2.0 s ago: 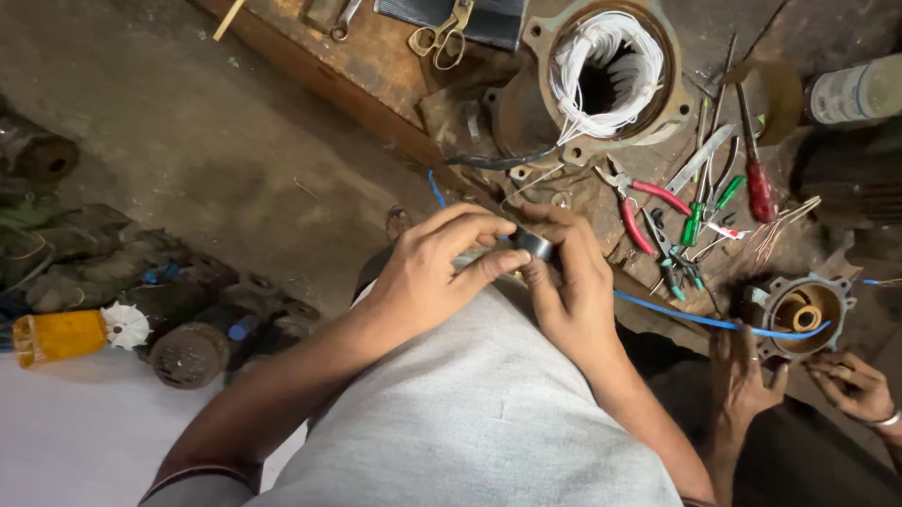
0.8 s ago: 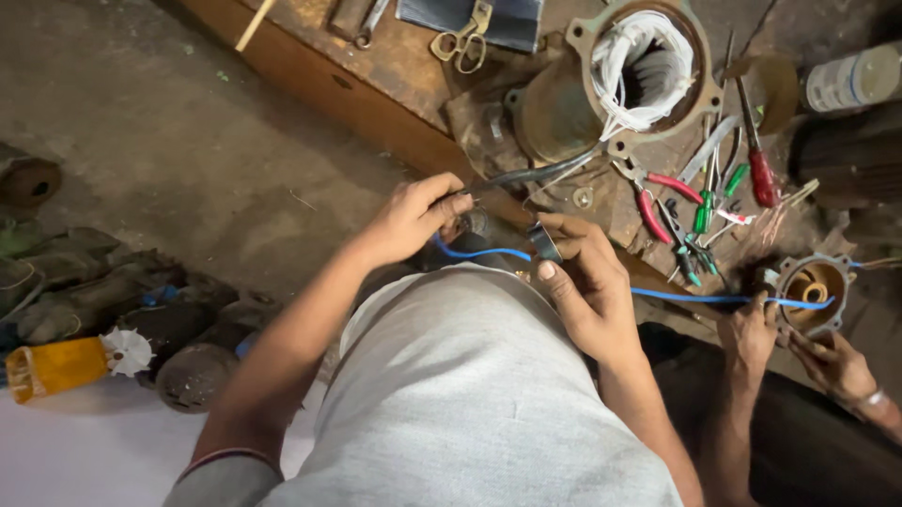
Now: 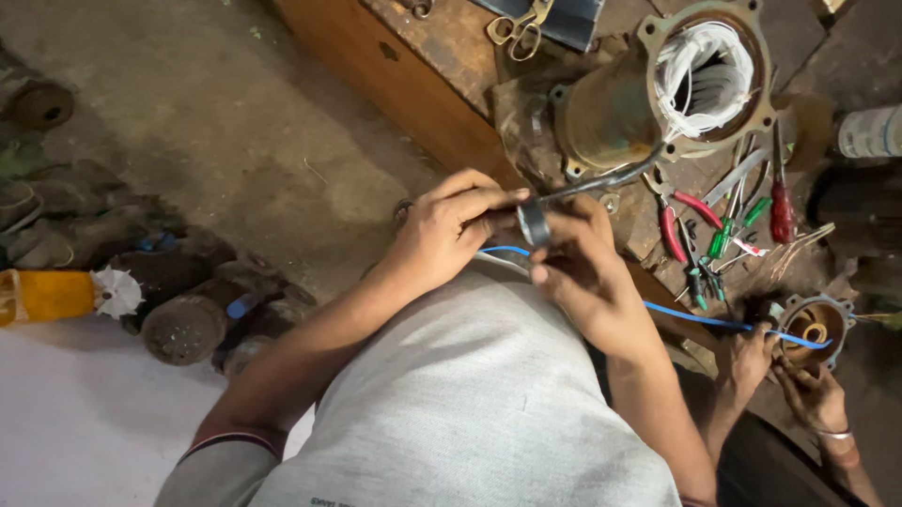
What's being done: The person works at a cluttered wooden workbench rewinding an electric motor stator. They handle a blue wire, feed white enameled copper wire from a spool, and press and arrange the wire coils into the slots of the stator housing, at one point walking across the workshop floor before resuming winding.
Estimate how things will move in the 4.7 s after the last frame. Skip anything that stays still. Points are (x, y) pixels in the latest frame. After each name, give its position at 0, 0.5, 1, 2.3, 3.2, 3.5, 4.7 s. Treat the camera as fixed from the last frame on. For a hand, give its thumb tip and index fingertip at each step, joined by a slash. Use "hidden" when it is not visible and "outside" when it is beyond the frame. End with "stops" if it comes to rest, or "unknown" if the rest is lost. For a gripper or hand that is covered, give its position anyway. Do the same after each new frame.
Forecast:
black electrical tape roll: (533, 224) (541, 229) (520, 173) (531, 179) (545, 227) (541, 169) (559, 166)
blue cable with black taped end: (510, 251) (530, 255) (527, 253) (532, 245) (519, 225) (546, 231) (547, 242)
left hand: (496, 217)/(518, 191) (523, 221)/(510, 216) (533, 188)/(517, 216) (534, 181)/(520, 203) (526, 207)/(530, 177) (550, 179)/(533, 188) (556, 193)/(538, 183)
right hand: (538, 276)/(537, 234) (569, 224)/(598, 190) (545, 231)/(563, 221) (562, 221)/(580, 219) (562, 225)/(577, 224) (581, 214)/(600, 210) (591, 211)/(608, 202)

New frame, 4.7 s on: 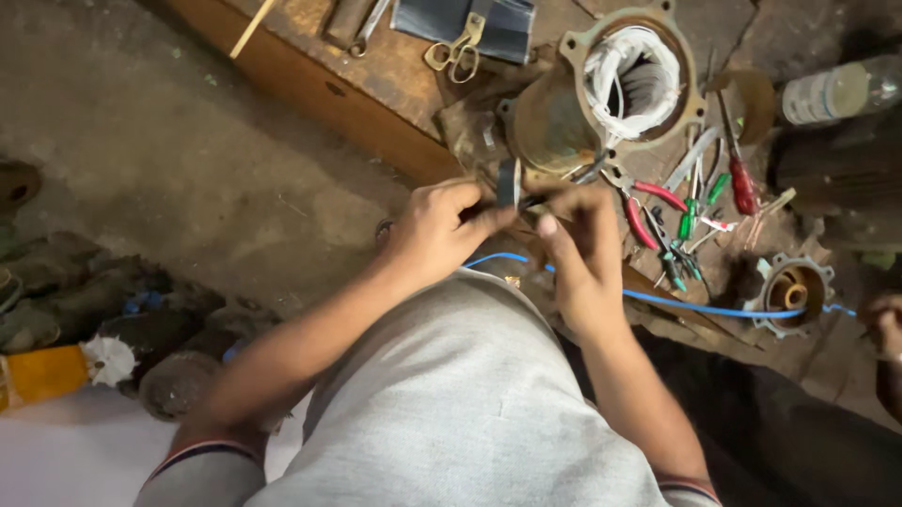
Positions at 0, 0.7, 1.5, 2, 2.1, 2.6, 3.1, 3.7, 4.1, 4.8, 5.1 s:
black electrical tape roll: (509, 183) (498, 160) (516, 175) (528, 185) (527, 181) (551, 206) (528, 206) (544, 180) (555, 160) (557, 155) (555, 166)
blue cable with black taped end: (510, 258) (538, 258) (552, 267) (573, 276) (569, 275) (573, 276) (545, 264) (549, 261) (586, 269) (591, 270) (544, 259)
left hand: (510, 210)/(493, 202) (502, 182)/(492, 210) (506, 189)/(493, 218) (520, 232)/(498, 202) (532, 204)/(509, 198) (523, 213)/(514, 193) (524, 172)/(504, 173) (534, 172)/(503, 189) (558, 186)/(536, 169) (555, 175)/(525, 169) (540, 157)/(512, 168)
right hand: (546, 223)/(561, 211) (572, 221)/(588, 213) (545, 226)/(555, 215) (570, 216)/(570, 193) (573, 213)/(580, 198) (586, 195)/(598, 192) (545, 216)/(560, 208) (540, 218)/(553, 210) (601, 189)/(607, 168) (601, 179)/(601, 158) (533, 199)/(548, 191)

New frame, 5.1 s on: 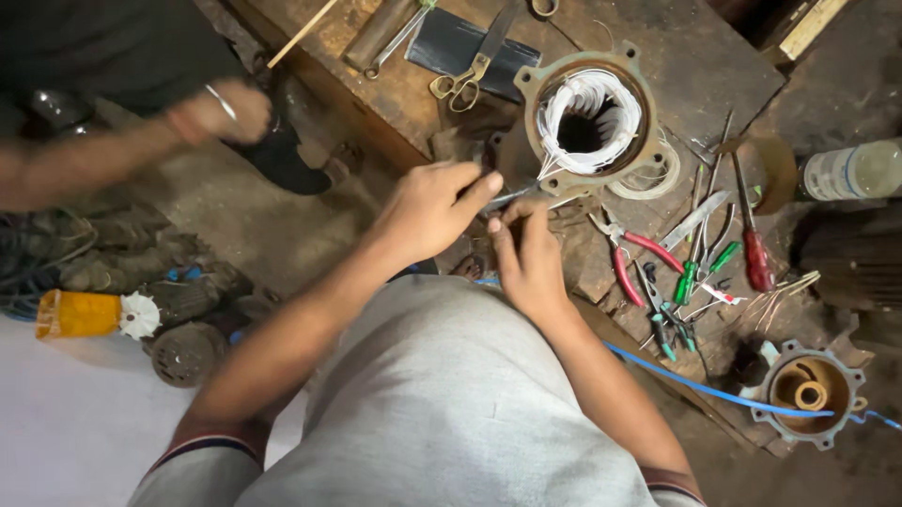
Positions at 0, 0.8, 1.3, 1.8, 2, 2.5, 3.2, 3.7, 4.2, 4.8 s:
black electrical tape roll: (507, 189) (506, 216) (508, 208) (507, 162) (503, 217) (513, 147) (516, 139) (516, 180) (511, 135) (519, 184)
blue cable with black taped end: (489, 282) (522, 293) (493, 285) (530, 294) (611, 350) (535, 299) (541, 302) (503, 280) (538, 302) (541, 304)
left hand: (495, 180)/(472, 188) (500, 195)/(486, 174) (519, 168)/(489, 185) (518, 153)/(497, 176) (535, 149)/(507, 171) (529, 153)/(502, 163) (511, 182)/(538, 162) (514, 160)/(523, 150) (511, 172)/(515, 154) (518, 166)/(522, 154)
right hand: (496, 225)/(512, 219) (537, 198)/(547, 200) (507, 228)/(517, 217) (556, 199)/(570, 192) (509, 232)/(522, 220) (553, 175)/(567, 161) (579, 147)/(584, 127) (514, 206)/(526, 198) (524, 119)/(517, 136) (538, 154)/(534, 157)

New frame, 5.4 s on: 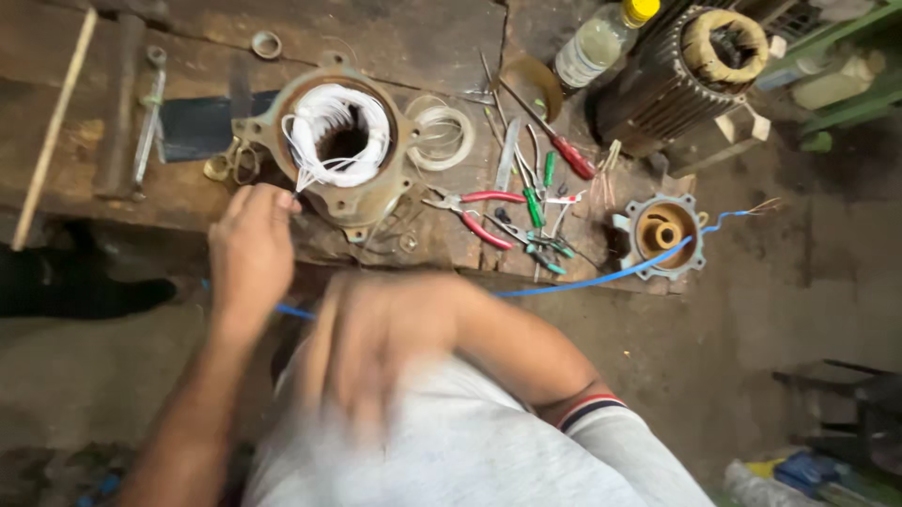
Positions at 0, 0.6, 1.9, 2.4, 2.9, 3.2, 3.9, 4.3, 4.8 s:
black electrical tape roll: (416, 189) (477, 171) stops
blue cable with black taped end: (524, 292) (468, 288) (438, 191) stops
left hand: (290, 187)/(296, 199) (309, 246)/(291, 219) (501, 383)/(484, 366) (656, 342)/(641, 332) (714, 307)/(703, 295) (737, 325)/(723, 317) outside/(896, 199) (885, 204)/(875, 202) outside
right hand: (357, 420)/(329, 417) (501, 185)/(485, 174) (611, 492)/(606, 485) (709, 457)/(697, 455) (764, 421)/(750, 423) (843, 383)/(830, 385) outside outside outside

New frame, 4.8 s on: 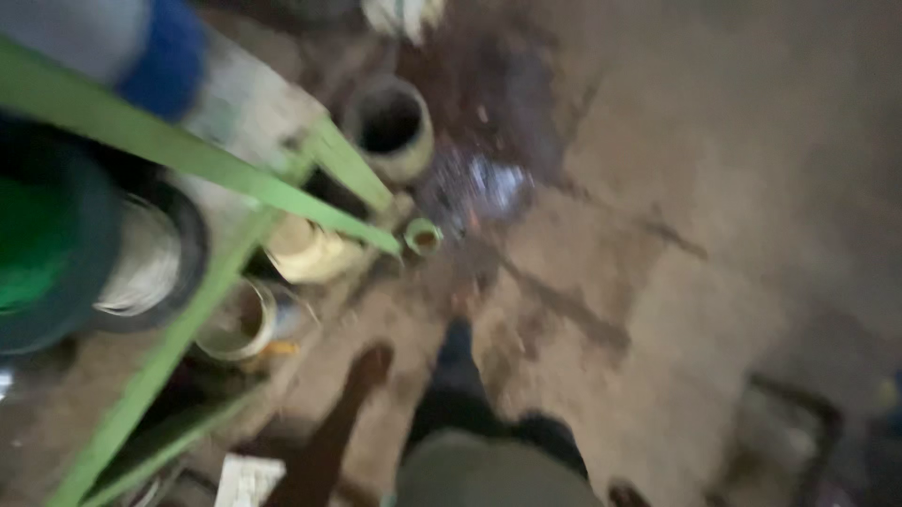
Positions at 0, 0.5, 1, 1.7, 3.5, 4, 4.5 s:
left hand: (412, 332)/(406, 328) (484, 360)/(476, 343) outside outside unknown
right hand: (597, 430)/(594, 426) outside outside outside outside outside outside

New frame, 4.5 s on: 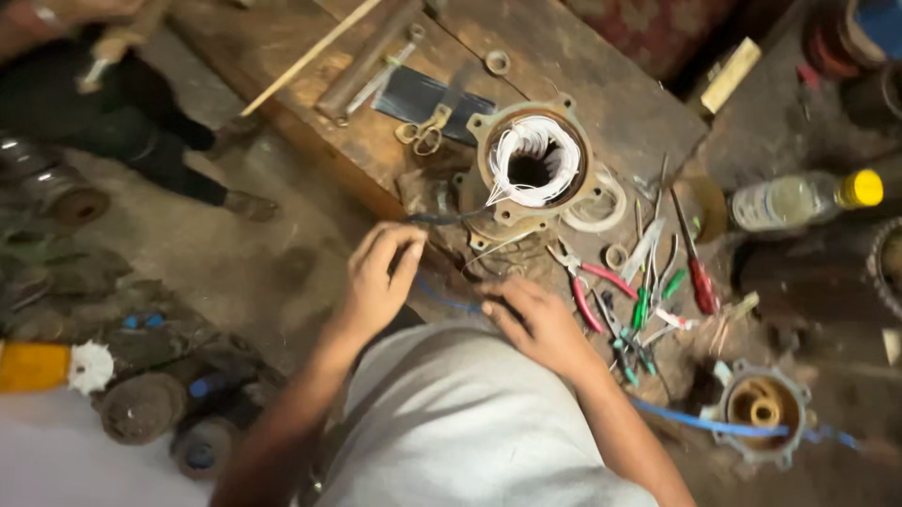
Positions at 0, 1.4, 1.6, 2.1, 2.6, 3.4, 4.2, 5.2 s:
blue cable with black taped end: (462, 306) (531, 357) (529, 354) (494, 326) (513, 344) (513, 351) (510, 360) (511, 363)
left hand: (421, 246)/(419, 234) (382, 260)/(422, 245) (425, 260)/(467, 248) (513, 205)/(519, 187) (530, 172)/(542, 133) (492, 178)/(518, 179) (497, 184)/(526, 166) (487, 172)/(519, 162)
right hand: (486, 313)/(482, 295) (399, 310)/(401, 280) (407, 335)/(386, 295) (580, 309)/(571, 295) (670, 147)/(678, 128) (613, 118)/(617, 107) (572, 115)/(589, 115) (570, 144)/(583, 145)

